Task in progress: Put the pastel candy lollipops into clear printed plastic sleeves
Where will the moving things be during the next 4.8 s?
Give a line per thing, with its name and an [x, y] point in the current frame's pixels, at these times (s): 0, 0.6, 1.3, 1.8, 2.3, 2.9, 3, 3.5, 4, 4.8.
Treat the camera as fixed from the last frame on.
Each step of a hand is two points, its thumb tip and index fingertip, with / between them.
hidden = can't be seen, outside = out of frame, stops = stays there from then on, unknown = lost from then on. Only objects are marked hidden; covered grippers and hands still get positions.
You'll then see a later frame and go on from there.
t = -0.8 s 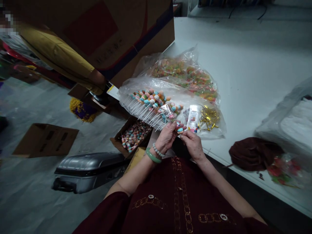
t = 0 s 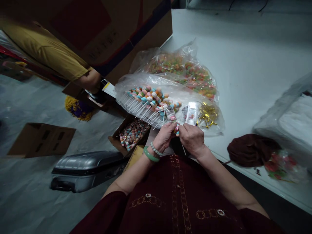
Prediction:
pastel candy lollipop: [176, 129] [178, 126] [177, 124] [176, 121] [178, 119] [177, 118] [176, 117] [181, 118] [172, 119] [168, 118]
clear printed plastic sleeve: [172, 117] [172, 116] [172, 118] [171, 116] [175, 112] [173, 112] [175, 110] [178, 112] [169, 113] [165, 114]
left hand: [180, 122]/[178, 127] [177, 115]/[178, 119] [179, 119]/[177, 121] [182, 122]/[183, 124] [181, 124]/[181, 124] [179, 128]/[176, 135] [177, 128]/[175, 134] [177, 123]/[179, 129] [181, 125]/[179, 123] [177, 122]/[178, 125]
right hand: [180, 128]/[181, 132] [181, 138]/[180, 139] [182, 132]/[180, 133] [181, 123]/[183, 132] [182, 133]/[181, 132] [180, 128]/[181, 131] [180, 129]/[180, 133] [187, 127]/[182, 122] [178, 132]/[175, 130] [176, 130]/[176, 129]

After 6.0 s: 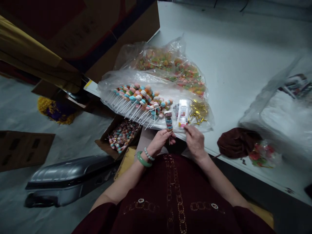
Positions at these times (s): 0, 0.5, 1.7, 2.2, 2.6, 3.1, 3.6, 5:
pastel candy lollipop: [169, 124] [175, 127] [180, 124] [181, 124] [170, 160] [173, 129] [155, 132] hidden
clear printed plastic sleeve: [169, 121] [176, 125] [182, 120] [184, 122] [174, 166] [177, 127] [155, 131] hidden
gold twist tie: hidden hidden [173, 128] [171, 126] [163, 150] [162, 134] hidden hidden
left hand: [175, 132]/[175, 136] [174, 133]/[171, 138] [178, 129]/[174, 133] [178, 129]/[175, 135] [166, 151]/[162, 151] [155, 131]/[160, 132] [159, 140]/[159, 135] [135, 138]/[135, 132]
right hand: [186, 131]/[182, 129] [200, 121]/[197, 121] [179, 132]/[180, 135] [175, 133]/[176, 131] [166, 151]/[166, 153] [162, 134]/[162, 139] [160, 142]/[163, 146] [185, 120]/[186, 120]

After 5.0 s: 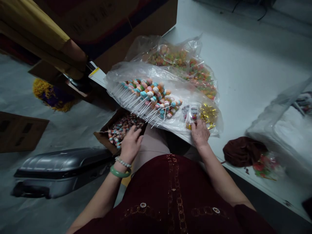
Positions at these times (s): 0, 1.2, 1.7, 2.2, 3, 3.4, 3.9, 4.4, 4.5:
clear printed plastic sleeve: [194, 115] [158, 123] [155, 125] [168, 120] [172, 118] stops
pastel candy lollipop: hidden [171, 108] [178, 109] [188, 126] [187, 127] [185, 129] [186, 129] stops
left hand: [141, 135]/[141, 130] [163, 119]/[160, 119] [160, 120]/[156, 123] [169, 117]/[166, 119] [172, 116]/[170, 117] [171, 114]/[169, 115] [171, 117]/[171, 118] [168, 115]/[169, 117] [169, 116]/[171, 117]
right hand: [194, 123]/[194, 123] [172, 107]/[171, 114] [178, 120]/[182, 121] [193, 140]/[193, 140] [197, 143]/[194, 140] [198, 147]/[193, 139] [197, 142]/[194, 140] stops

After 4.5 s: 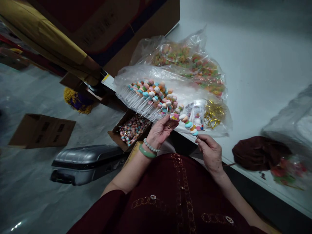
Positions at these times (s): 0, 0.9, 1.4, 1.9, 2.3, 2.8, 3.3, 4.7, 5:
clear printed plastic sleeve: [171, 116] [172, 115] [166, 112] [167, 114] [170, 114] [171, 115] [181, 124] [160, 139] [158, 136]
pastel candy lollipop: [189, 125] [180, 129] [181, 126] [177, 126] [179, 127] [180, 128] [185, 130] [168, 143] [168, 145]
left hand: [169, 114]/[172, 116] [176, 118]/[180, 122] [176, 117]/[177, 124] [172, 114]/[174, 114] [174, 113]/[177, 118] [177, 118]/[179, 122] [184, 122]/[184, 128] [171, 144]/[173, 144] [165, 140]/[169, 138]
right hand: [198, 140]/[196, 136] [186, 143]/[186, 141] [192, 137]/[186, 135] [186, 137]/[186, 136] [188, 140]/[187, 138] [189, 137]/[185, 137] [187, 137]/[187, 131] [171, 147]/[170, 148] [172, 148]/[173, 146]

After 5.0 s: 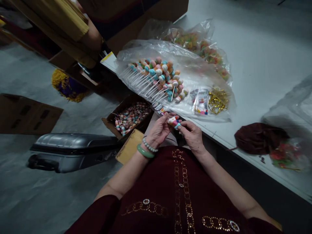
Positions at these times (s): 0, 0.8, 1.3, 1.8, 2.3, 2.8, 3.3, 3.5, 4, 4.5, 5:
left hand: [173, 115]/[176, 115] [179, 116]/[179, 117] [183, 121]/[182, 121] [175, 114]/[176, 118] [166, 113]/[165, 114] [170, 114]/[168, 115] [173, 116]/[171, 118] [176, 118]/[174, 118] [176, 118]/[176, 120] [171, 114]/[173, 117] [181, 122]/[179, 124]
right hand: [178, 127]/[178, 126] [180, 126]/[181, 128] [180, 124]/[180, 128] [182, 131]/[181, 134] [181, 131]/[181, 133] [180, 131]/[180, 133] [179, 126]/[181, 133] [179, 124]/[182, 133] [178, 126]/[181, 131] [181, 130]/[182, 131] [182, 127]/[180, 128]

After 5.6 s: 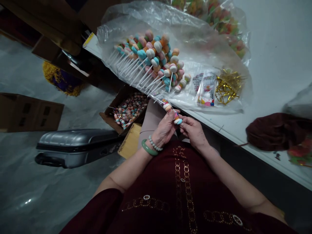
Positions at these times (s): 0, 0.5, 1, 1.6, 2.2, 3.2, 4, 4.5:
pastel candy lollipop: [173, 114] [176, 112] [175, 114] [175, 112] [172, 114] [170, 109] [168, 103] [171, 107]
left hand: [174, 107]/[179, 112] [181, 115]/[184, 118] [175, 109]/[177, 109] [179, 111]/[181, 115] [172, 105]/[172, 104] [172, 105]/[178, 108] [175, 111]/[176, 115] [183, 120]/[181, 119]
right hand: [179, 123]/[181, 126] [183, 121]/[183, 123] [180, 121]/[183, 127] [180, 120]/[182, 123] [180, 121]/[179, 125] [179, 121]/[173, 115] [181, 122]/[180, 125] [184, 120]/[181, 122]

